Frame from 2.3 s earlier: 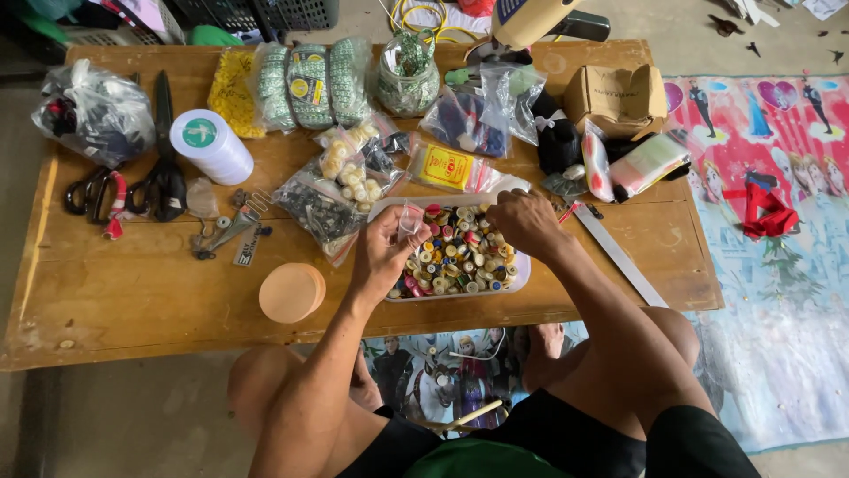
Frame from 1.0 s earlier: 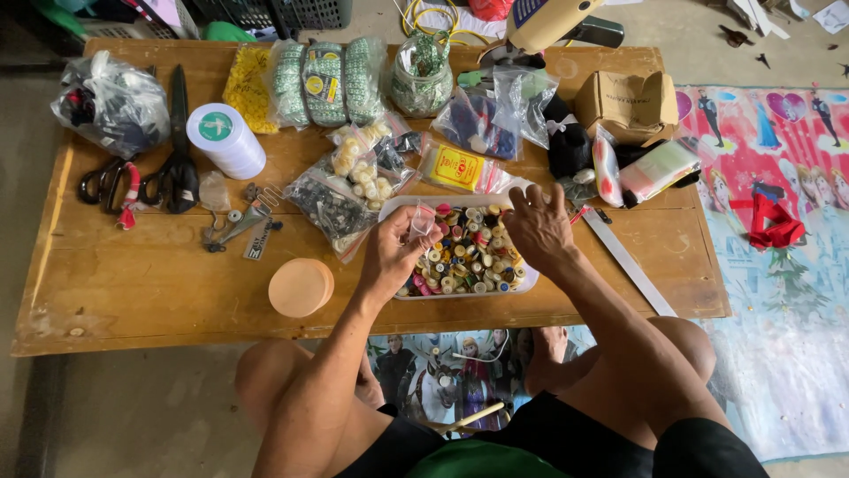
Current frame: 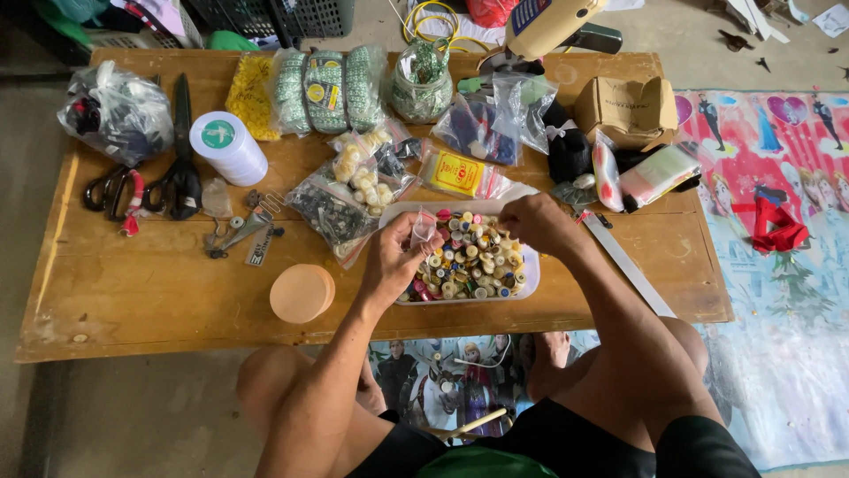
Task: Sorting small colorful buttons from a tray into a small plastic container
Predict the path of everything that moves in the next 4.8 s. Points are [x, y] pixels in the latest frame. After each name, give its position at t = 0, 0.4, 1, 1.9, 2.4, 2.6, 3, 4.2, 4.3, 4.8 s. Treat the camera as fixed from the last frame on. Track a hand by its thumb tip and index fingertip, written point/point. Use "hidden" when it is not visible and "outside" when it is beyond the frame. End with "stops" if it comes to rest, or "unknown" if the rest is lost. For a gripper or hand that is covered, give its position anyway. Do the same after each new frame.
small clear plastic container: [423, 228] [423, 230] [452, 246] [438, 242] [436, 235] stops
left hand: [441, 241]/[434, 226] [444, 245]/[437, 230] [469, 261]/[464, 243] [460, 257]/[449, 236] [452, 255]/[445, 233] [456, 256]/[449, 234] [452, 253]/[445, 233] stops
right hand: [502, 224]/[497, 224] [489, 249]/[490, 253] [486, 234]/[478, 224] [513, 230]/[512, 231] [494, 222]/[487, 217] [496, 230]/[491, 231] [477, 234]/[475, 234] [465, 243]/[462, 238] [473, 264]/[473, 261] [479, 260]/[463, 261]

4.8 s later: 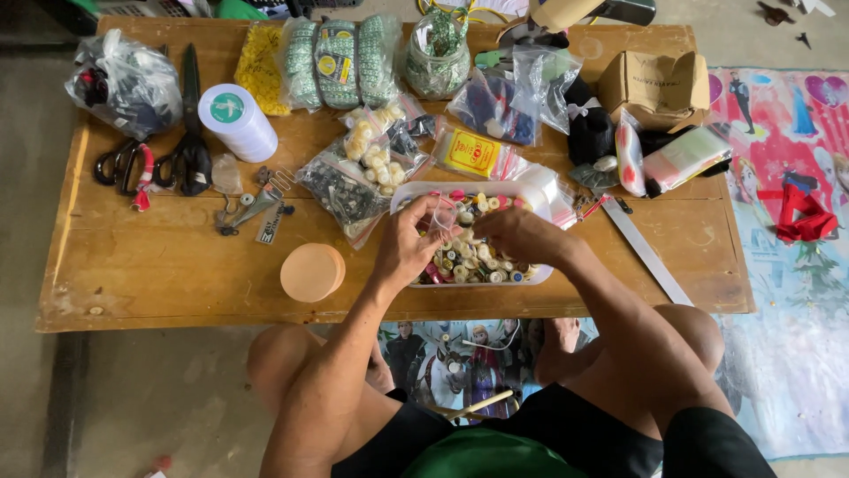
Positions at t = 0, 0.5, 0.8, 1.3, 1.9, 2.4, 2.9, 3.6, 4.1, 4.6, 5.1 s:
small clear plastic container: [443, 216] [443, 216] [440, 215] [441, 215] [441, 214] [440, 217] [442, 216] [442, 217] [442, 218] [442, 218] [459, 227]
left hand: [463, 231]/[453, 210] [463, 231]/[452, 209] [461, 233]/[452, 211] [459, 232]/[451, 211] [462, 233]/[453, 211] [459, 233]/[449, 212] [458, 231]/[450, 211] [461, 231]/[452, 211] [461, 232]/[452, 211] [460, 234]/[452, 213] [475, 244]/[468, 221]
right hand: [489, 241]/[473, 242] [509, 236]/[509, 243] [502, 211]/[493, 209] [502, 226]/[502, 232] [517, 203]/[516, 209] [487, 229]/[481, 228] [510, 217]/[515, 222] [509, 212]/[499, 218] [509, 223]/[510, 224] [500, 212]/[497, 211] [482, 225]/[475, 218]

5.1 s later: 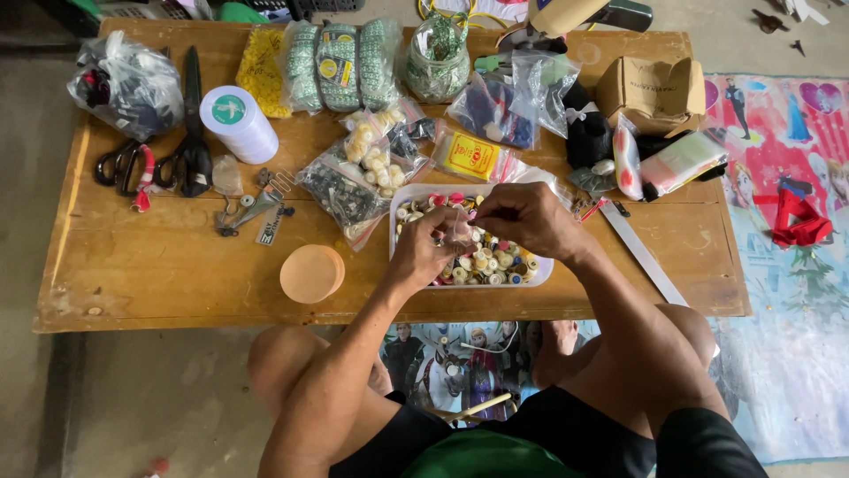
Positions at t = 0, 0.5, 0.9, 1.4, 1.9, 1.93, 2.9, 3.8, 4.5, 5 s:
small clear plastic container: [459, 228] [447, 220] [445, 221] [447, 221] [444, 222] [445, 222] [444, 221] [459, 229] [444, 220] [445, 221]
right hand: [481, 226]/[475, 219] [502, 211]/[498, 212] [496, 212]/[487, 214] [503, 213]/[496, 208] [489, 216]/[487, 212] [490, 219]/[488, 214] [500, 225]/[492, 222] [478, 221]/[471, 212] [479, 242]/[478, 238] [484, 233]/[484, 227]

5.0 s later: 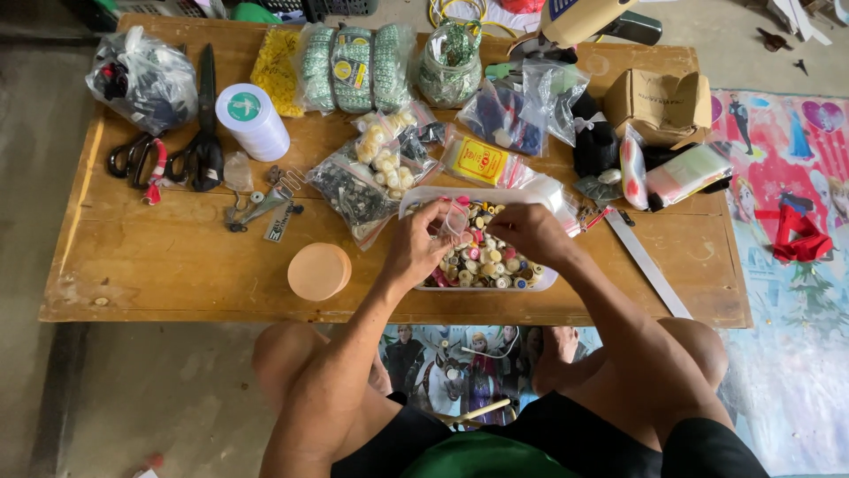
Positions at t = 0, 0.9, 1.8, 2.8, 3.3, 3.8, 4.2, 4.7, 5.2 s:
left hand: [473, 239]/[464, 216] [466, 231]/[455, 211] [473, 236]/[464, 214] [462, 222]/[449, 200] [465, 224]/[455, 205] [476, 237]/[464, 216] [480, 248]/[479, 223] [470, 227]/[458, 205] [469, 230]/[458, 212]
right hand: [490, 235]/[490, 229] [493, 222]/[483, 219] [498, 213]/[495, 208] [491, 216]/[492, 216] [497, 212]/[494, 206] [506, 240]/[501, 231] [496, 233]/[486, 221] [509, 217]/[504, 213] [503, 214]/[497, 217]

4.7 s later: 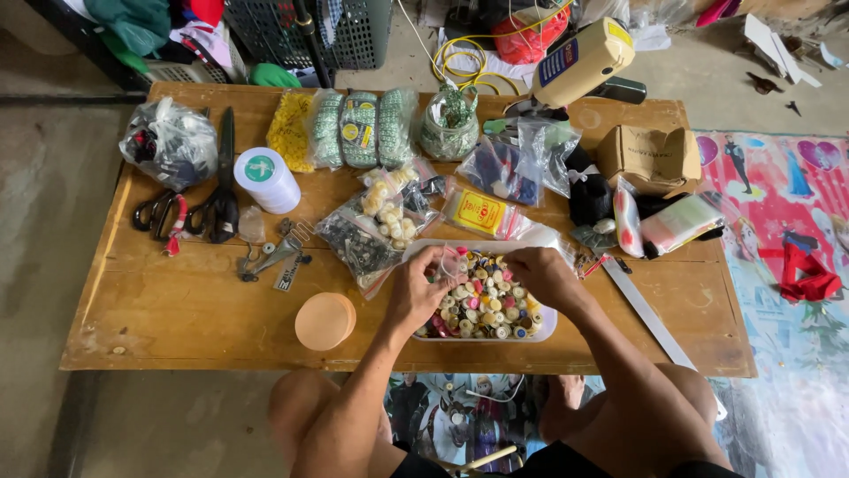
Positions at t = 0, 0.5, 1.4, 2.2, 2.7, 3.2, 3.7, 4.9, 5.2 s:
small clear plastic container: [448, 266] [449, 270] [458, 275] [458, 270] [453, 269] [458, 273] [464, 275] [443, 265] [441, 264]
left hand: [468, 282]/[457, 260] [468, 284]/[458, 267] [474, 290]/[466, 274] [474, 287]/[466, 267] [471, 285]/[461, 267] [476, 288]/[468, 271] [475, 290]/[473, 270] [460, 276]/[448, 258] [459, 276]/[448, 260]
right hand: [508, 268]/[504, 263] [503, 261]/[498, 263] [507, 262]/[503, 257] [511, 260]/[507, 255] [507, 267]/[506, 271] [512, 274]/[505, 261] [500, 267]/[491, 251] [505, 275]/[509, 276] [474, 279]/[462, 261]

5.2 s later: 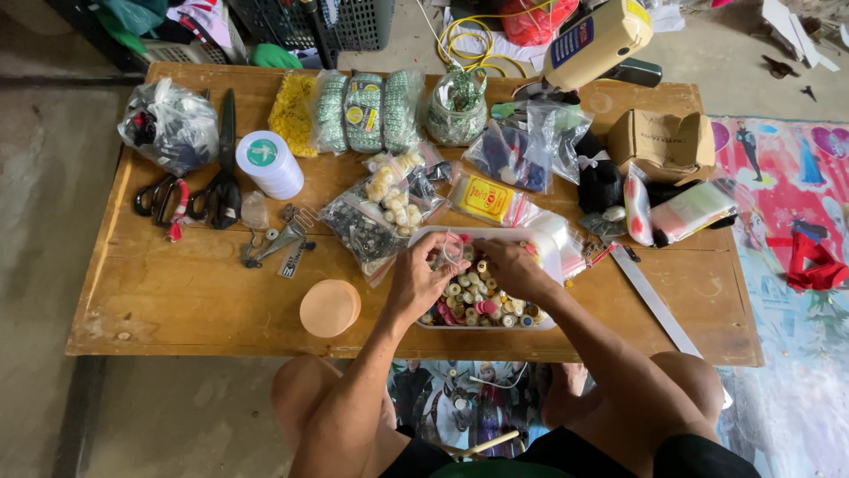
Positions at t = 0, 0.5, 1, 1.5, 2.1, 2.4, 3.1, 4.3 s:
small clear plastic container: [451, 251] [447, 249] [448, 250] [466, 262] [449, 251] [447, 250] [474, 267] [445, 246]
left hand: [469, 263]/[458, 247] [465, 259]/[453, 244] [466, 260]/[454, 246] [482, 279]/[479, 257] [467, 263]/[454, 245] [468, 264]/[455, 246] [488, 285]/[486, 260] [462, 260]/[447, 243]
right hand: [483, 266]/[471, 248] [493, 259]/[488, 251] [465, 276]/[467, 268] [481, 272]/[474, 255] [484, 264]/[479, 259] [482, 271]/[478, 265] [494, 265]/[491, 253] [474, 276]/[471, 268]

